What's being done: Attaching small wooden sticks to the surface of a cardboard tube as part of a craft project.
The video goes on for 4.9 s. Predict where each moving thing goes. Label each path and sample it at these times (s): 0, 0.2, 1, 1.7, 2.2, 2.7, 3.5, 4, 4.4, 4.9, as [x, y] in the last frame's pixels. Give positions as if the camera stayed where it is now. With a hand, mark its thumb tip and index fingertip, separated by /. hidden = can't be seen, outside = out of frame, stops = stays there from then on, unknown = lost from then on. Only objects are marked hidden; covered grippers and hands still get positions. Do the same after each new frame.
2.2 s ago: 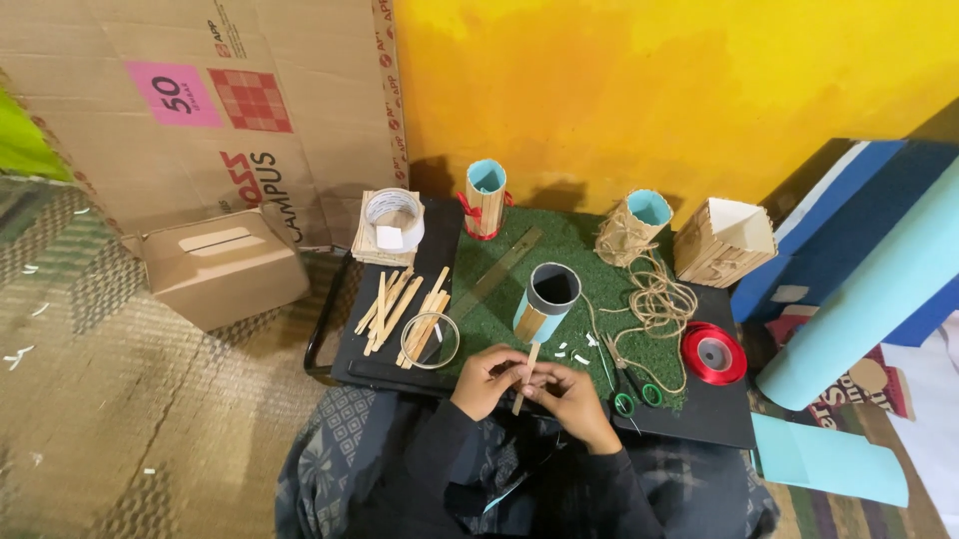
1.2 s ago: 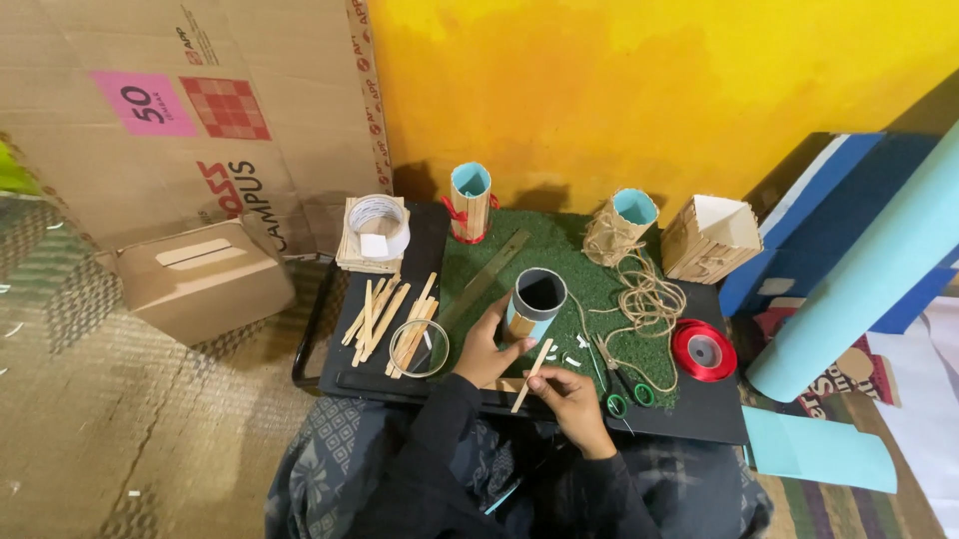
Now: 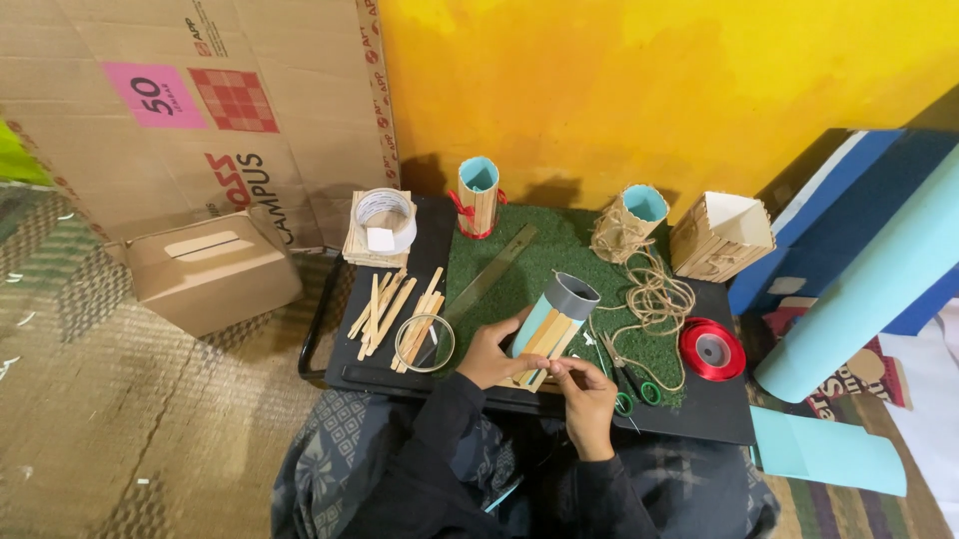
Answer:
blue cardboard tube with grey rim: [551, 325] [554, 326] [556, 326] [557, 325] [559, 324] [559, 324] [521, 311] [531, 320] [511, 331] [509, 331]
wooden craft stick: [556, 355] [557, 354] [557, 354] [559, 354] [560, 352] [560, 352] [524, 326] [528, 339] hidden hidden
left hand: [544, 367]/[538, 309] [545, 369]/[539, 309] [549, 375]/[538, 309] [550, 375]/[537, 309] [552, 375]/[539, 309] [554, 369]/[540, 310] [526, 336]/[508, 297] [529, 349]/[522, 306] [515, 333]/[512, 310] [511, 324]/[514, 307]
right hand: [554, 368]/[556, 361] [559, 365]/[560, 357] [557, 367]/[559, 362] [557, 367]/[559, 362] [557, 366]/[561, 361] [559, 364]/[563, 356] [522, 374]/[556, 330] [524, 373]/[549, 337] [511, 381]/[542, 342] [503, 386]/[536, 343]

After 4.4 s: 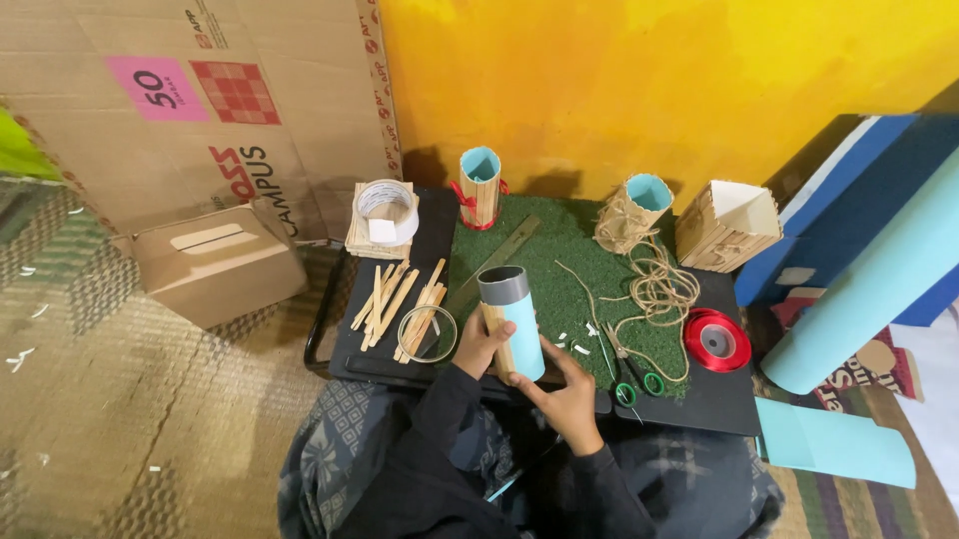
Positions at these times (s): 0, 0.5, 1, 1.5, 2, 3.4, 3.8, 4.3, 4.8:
blue cardboard tube with grey rim: [511, 325] [509, 325] [503, 325] [508, 326] [507, 326] [481, 310] [476, 311] [496, 303] [521, 306]
left hand: [515, 327]/[513, 304] [511, 319]/[514, 301] [498, 315]/[497, 293] [506, 319]/[510, 304] [505, 319]/[509, 306] [441, 290]/[489, 287] [438, 287]/[492, 292] [516, 323]/[479, 280] [544, 341]/[506, 289]
right hand: [512, 375]/[543, 335] [504, 380]/[536, 337] [500, 390]/[532, 335] [503, 389]/[539, 340] [502, 387]/[538, 343] [501, 388]/[528, 341] [503, 385]/[525, 340] [528, 370]/[546, 338] [542, 362]/[558, 327]

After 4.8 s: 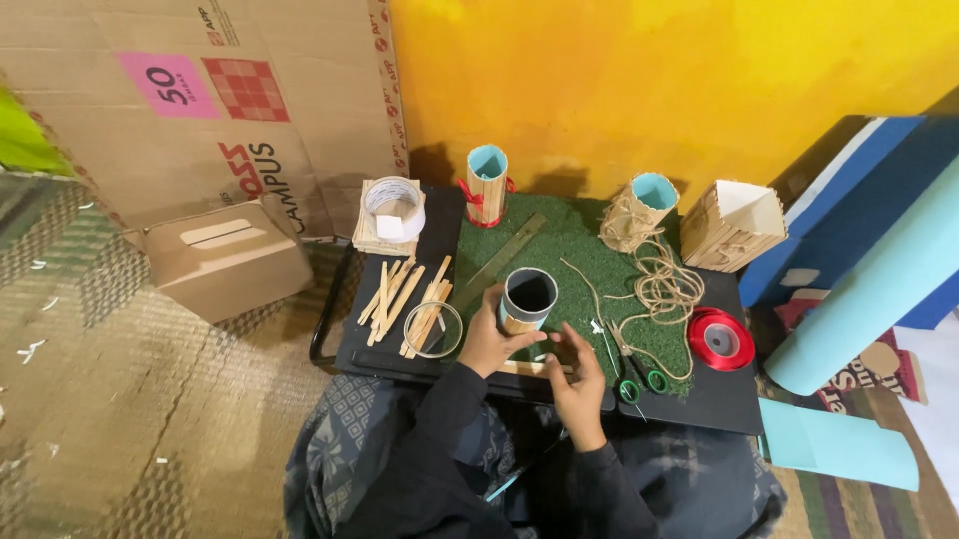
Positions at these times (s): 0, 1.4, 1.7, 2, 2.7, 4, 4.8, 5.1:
blue cardboard tube with grey rim: [526, 304] [545, 281] stops
wooden craft stick: [532, 365] [532, 365] [532, 365] [532, 365] [532, 333] stops
left hand: [549, 339]/[511, 287] [520, 317]/[510, 284] [510, 314]/[509, 291] [502, 315]/[503, 297] [529, 335]/[535, 323] [536, 350]/[533, 351] stops
right hand: [547, 360]/[563, 326] [527, 313]/[569, 264] [526, 321]/[573, 267] [571, 377]/[568, 350] [559, 365]/[560, 353] [542, 366]/[544, 357] stops

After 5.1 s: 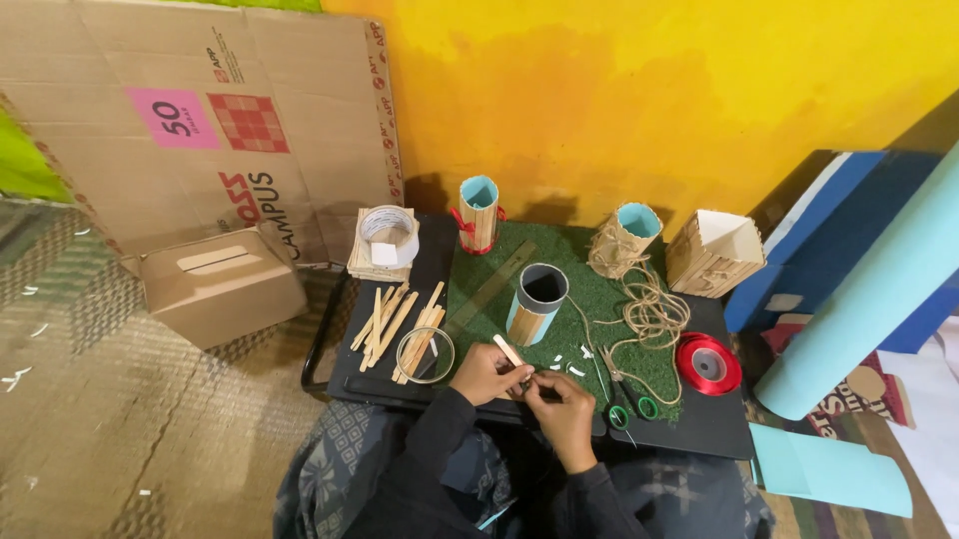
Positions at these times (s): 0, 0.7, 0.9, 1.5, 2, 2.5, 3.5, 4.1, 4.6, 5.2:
wooden craft stick: [515, 359] [506, 354] [509, 357] [509, 356] [510, 358] [507, 350] [518, 384] [511, 394] stops
left hand: [526, 373]/[524, 375] [521, 366]/[519, 369] [523, 369]/[519, 371] [524, 369]/[519, 371] [524, 371]/[520, 373] [518, 357]/[517, 359] [527, 375]/[518, 398] [528, 384]/[522, 397] [524, 385]/[513, 396] [525, 387]/[510, 394]
right hand: [533, 386]/[537, 379] [532, 383]/[536, 370] [531, 384]/[533, 377] [532, 385]/[536, 376] [530, 387]/[533, 383] [558, 380]/[561, 377] [545, 373]/[555, 349] [546, 377]/[546, 362] [541, 380]/[542, 366] [539, 383]/[542, 372]

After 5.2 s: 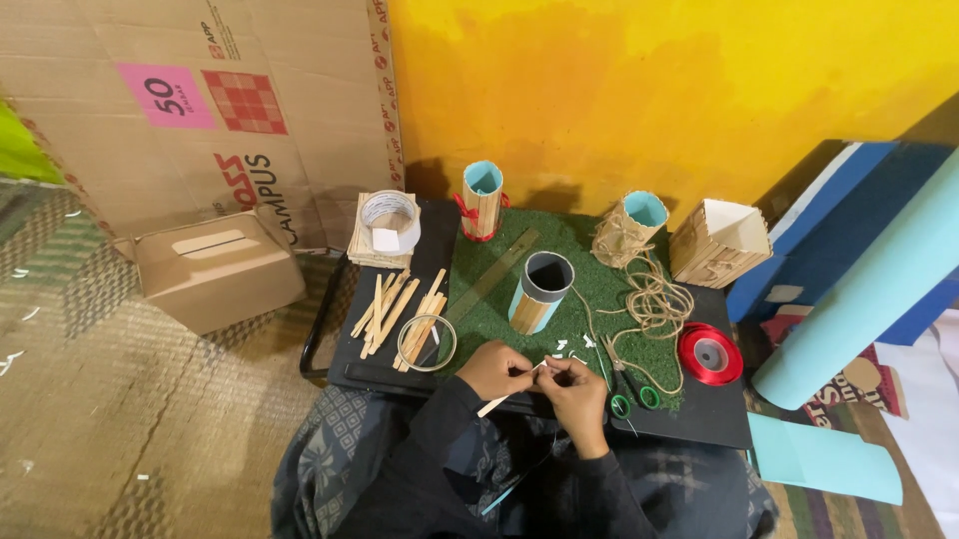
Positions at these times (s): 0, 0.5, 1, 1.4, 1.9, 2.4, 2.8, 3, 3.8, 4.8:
left hand: [528, 377]/[513, 384] [537, 376]/[529, 389] [529, 377]/[516, 384] [530, 382]/[512, 386] [535, 372]/[532, 383] [540, 375]/[534, 382] [540, 375]/[540, 377] [535, 368]/[533, 380] stops

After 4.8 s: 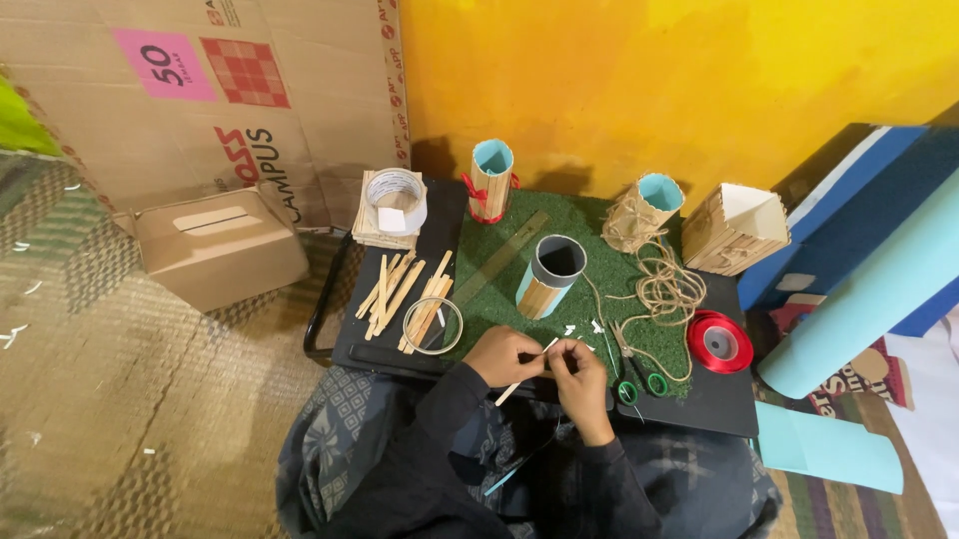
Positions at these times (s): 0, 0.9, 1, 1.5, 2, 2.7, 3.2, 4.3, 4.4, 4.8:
blue cardboard tube with grey rim: [550, 277] [550, 277] [550, 277] [550, 277] [550, 277] [550, 277] [528, 283] [556, 316] stops
wooden craft stick: [527, 371] [526, 369] [526, 369] [529, 361] [538, 355] [545, 351] [563, 345] stops
left hand: [545, 353]/[536, 363] [544, 354]/[539, 363] [544, 356]/[537, 364] [540, 351]/[536, 365] [547, 348]/[538, 357] [522, 301]/[510, 265] [536, 311]/[520, 264] [555, 339]/[554, 299] stops
right hand: [552, 351]/[549, 353] [559, 350]/[556, 353] [564, 349]/[561, 353] [583, 342]/[579, 335] [557, 347]/[555, 336] [546, 356]/[549, 340] [562, 355]/[562, 348] [562, 344]/[566, 343] stops

